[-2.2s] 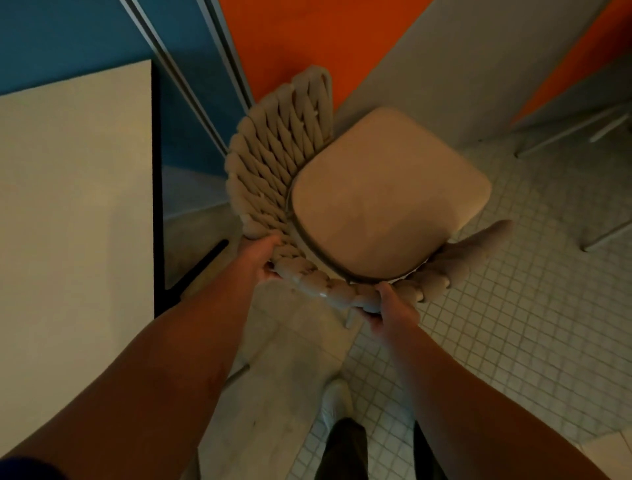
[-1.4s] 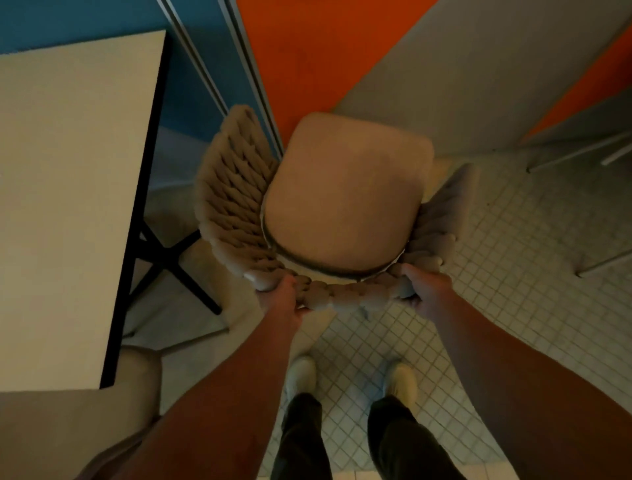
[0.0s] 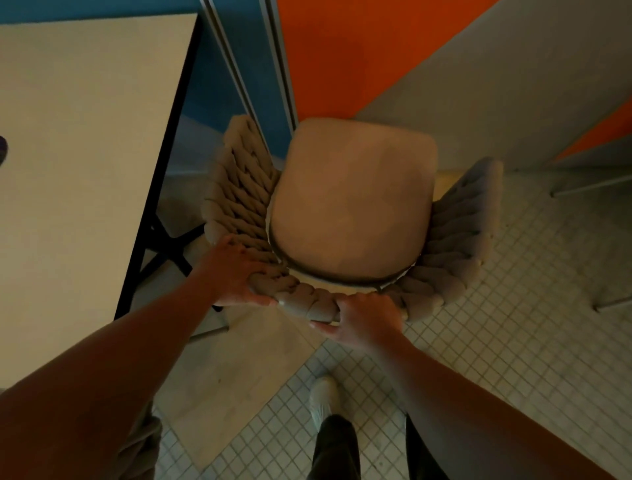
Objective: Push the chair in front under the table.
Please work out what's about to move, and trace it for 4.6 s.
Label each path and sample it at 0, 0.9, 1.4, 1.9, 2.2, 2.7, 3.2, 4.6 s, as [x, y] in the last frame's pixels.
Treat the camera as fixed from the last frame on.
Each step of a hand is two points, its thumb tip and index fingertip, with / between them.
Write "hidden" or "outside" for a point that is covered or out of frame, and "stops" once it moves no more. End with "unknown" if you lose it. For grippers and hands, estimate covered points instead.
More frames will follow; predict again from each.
beige woven-back chair: [351, 213] [350, 221] [361, 216] [373, 216] [358, 220] [359, 217] [367, 211] [365, 204]
left hand: [280, 304]/[280, 266] [333, 332]/[313, 298] [386, 326]/[343, 308] [296, 318]/[289, 317] [302, 296]/[291, 308] [304, 304]/[286, 297] [337, 311]/[318, 313] [464, 289]/[403, 281]
right hand: [312, 324]/[337, 306] [373, 338]/[377, 303] [421, 323]/[407, 289] [450, 295]/[456, 312] [424, 282]/[428, 302] [420, 286]/[423, 288] [444, 260]/[445, 265] [476, 268]/[435, 248]

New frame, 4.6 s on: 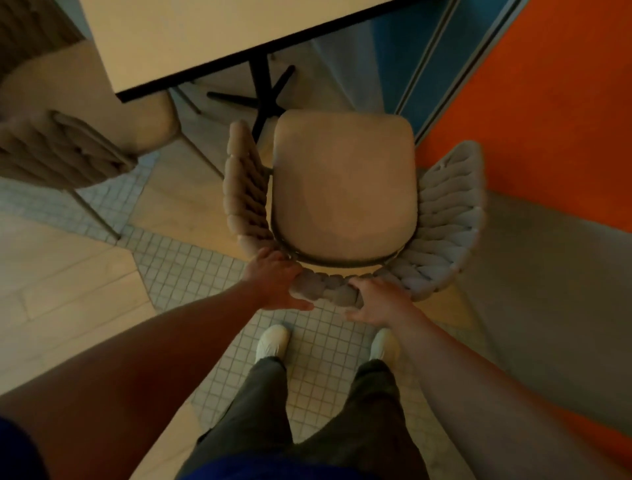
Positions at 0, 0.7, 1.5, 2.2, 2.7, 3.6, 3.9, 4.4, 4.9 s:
beige woven-back chair: [346, 203] [371, 209] [379, 188] [379, 178] [382, 176] [400, 183] [398, 182] [395, 162] [376, 141]
left hand: [314, 308]/[306, 269] [359, 308]/[335, 275] [401, 283]/[364, 260] [336, 263]/[303, 260] [361, 258]/[322, 256] [382, 266]/[350, 264] [381, 267]/[350, 265] [380, 239]/[349, 237] [357, 206]/[327, 211]
right hand: [339, 314]/[347, 282] [401, 306]/[386, 287] [436, 264]/[421, 254] [448, 254]/[426, 239] [449, 244]/[422, 236] [476, 258]/[446, 246] [475, 256]/[444, 245] [470, 224]/[440, 218] [447, 197]/[420, 193]

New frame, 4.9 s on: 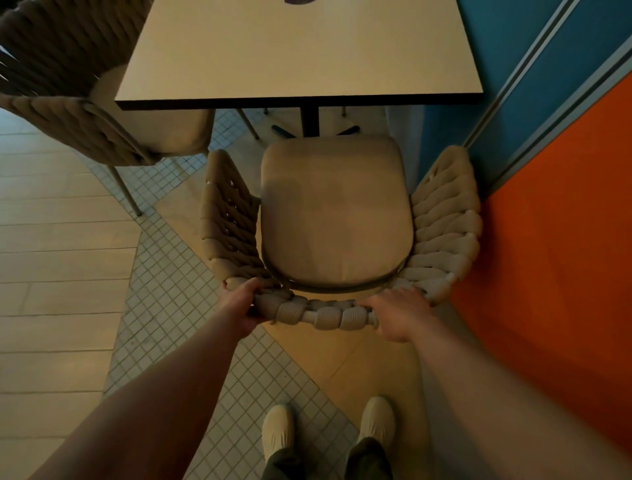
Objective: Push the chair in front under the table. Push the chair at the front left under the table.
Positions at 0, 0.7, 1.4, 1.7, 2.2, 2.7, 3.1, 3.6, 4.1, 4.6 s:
beige woven-back chair: [337, 226] [338, 225] [343, 210] [346, 217] [349, 230] [349, 222] stops
left hand: [269, 284]/[246, 275] [287, 294]/[251, 287] [293, 267]/[258, 260] [294, 281]/[261, 272] [296, 300]/[272, 286] [300, 286]/[271, 276] [290, 294]/[286, 296] [221, 394]/[232, 368] [176, 437]/[183, 402] [13, 411]/[31, 385]
right hand: [373, 322]/[350, 301] [387, 294]/[404, 310] [385, 274]/[397, 272] [389, 288]/[401, 284] [394, 310]/[407, 301] [398, 292]/[410, 289] [390, 305]/[407, 304] [285, 403]/[310, 363] [239, 423]/[262, 374] [72, 373]/[109, 330]

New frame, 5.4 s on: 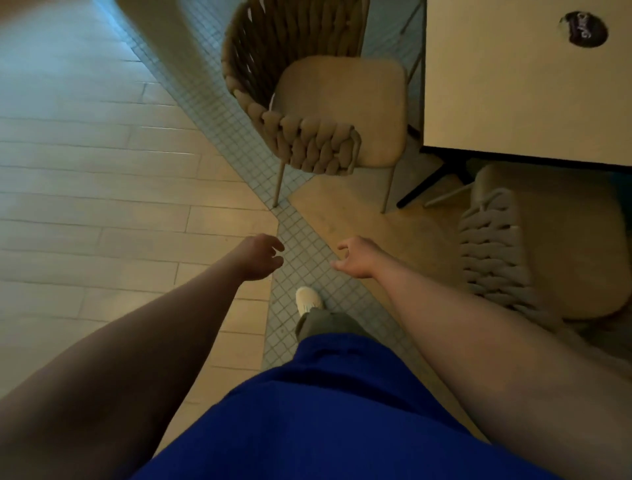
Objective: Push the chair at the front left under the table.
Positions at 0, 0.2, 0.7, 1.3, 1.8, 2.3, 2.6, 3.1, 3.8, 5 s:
beige woven-back chair: [324, 104] [324, 104] [324, 104] [324, 104] [324, 104] [324, 104] [317, 92] [323, 96] [352, 94] [344, 82]
left hand: [282, 260]/[282, 248] [255, 203]/[259, 197] [157, 90]/[168, 87] outside/[163, 4] [195, 2]/[207, 12] outside/[238, 16] [258, 14]/[258, 34] [259, 32]/[269, 37] [295, 34]/[300, 45] [288, 30]/[296, 38]
right hand: [329, 263]/[339, 244] [299, 219]/[314, 208] [206, 128]/[231, 129] [178, 44]/[207, 63] [195, 25]/[217, 66] [233, 47]/[229, 67] [243, 66]/[243, 83] [248, 81]/[256, 100] [286, 88]/[294, 107] [283, 87]/[291, 109]

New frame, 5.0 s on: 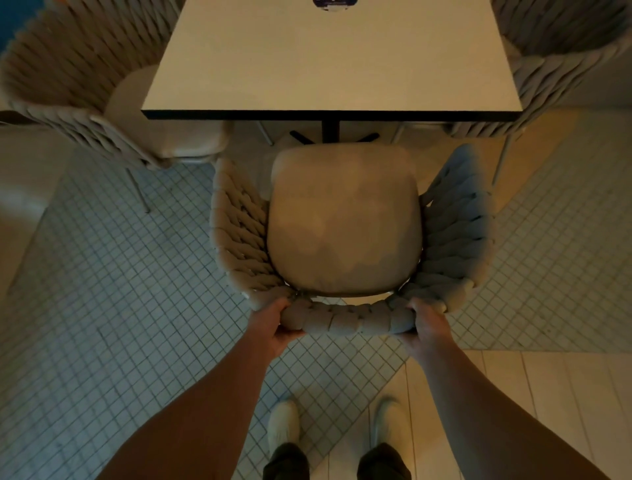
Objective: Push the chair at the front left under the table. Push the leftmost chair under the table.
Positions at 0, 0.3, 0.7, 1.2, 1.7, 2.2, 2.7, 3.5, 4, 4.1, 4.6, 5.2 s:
beige woven-back chair: [346, 233] [341, 237] [344, 234] [344, 234] [343, 238] [347, 229] [344, 231] [343, 217] stops
left hand: [293, 307]/[289, 298] [283, 312]/[279, 305] [285, 306]/[282, 299] [284, 304]/[281, 297] [285, 312]/[281, 303] [290, 298]/[286, 291] [289, 304]/[284, 298] [287, 370]/[285, 350] [242, 442]/[241, 389] [238, 445]/[237, 395] [132, 454]/[136, 414] outside
right hand: [402, 305]/[417, 297] [390, 315]/[398, 309] [392, 310]/[408, 304] [394, 307]/[408, 301] [392, 315]/[405, 310] [398, 302]/[414, 296] [394, 306]/[405, 300] [374, 341]/[375, 338] [314, 428]/[342, 368] [306, 427]/[330, 364] [173, 399]/[206, 341] outside

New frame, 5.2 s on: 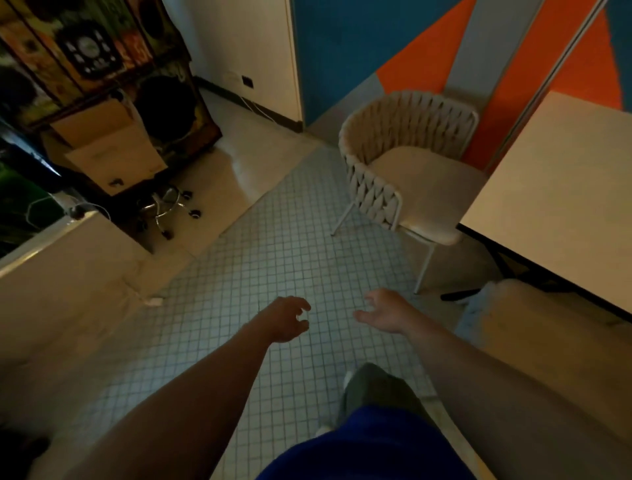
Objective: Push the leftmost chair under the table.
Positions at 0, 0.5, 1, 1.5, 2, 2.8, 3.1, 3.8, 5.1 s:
beige woven-back chair: [417, 176] [417, 176] [417, 176] [417, 176] [417, 176] [406, 167] [404, 169] [427, 180] [432, 181]
left hand: [307, 323]/[308, 307] [291, 209]/[293, 204] [285, 136]/[289, 136] [311, 99]/[318, 101] [346, 92]/[353, 97] [362, 101]/[375, 115] [361, 104]/[375, 118] [385, 107]/[399, 129] [391, 109]/[406, 127]
right hand: [351, 314]/[365, 294] [325, 203]/[339, 201] [315, 137]/[332, 147] [328, 107]/[338, 125] [351, 101]/[352, 120] [355, 109]/[365, 126] [357, 108]/[362, 128] [380, 119]/[383, 136] [384, 122]/[385, 139]

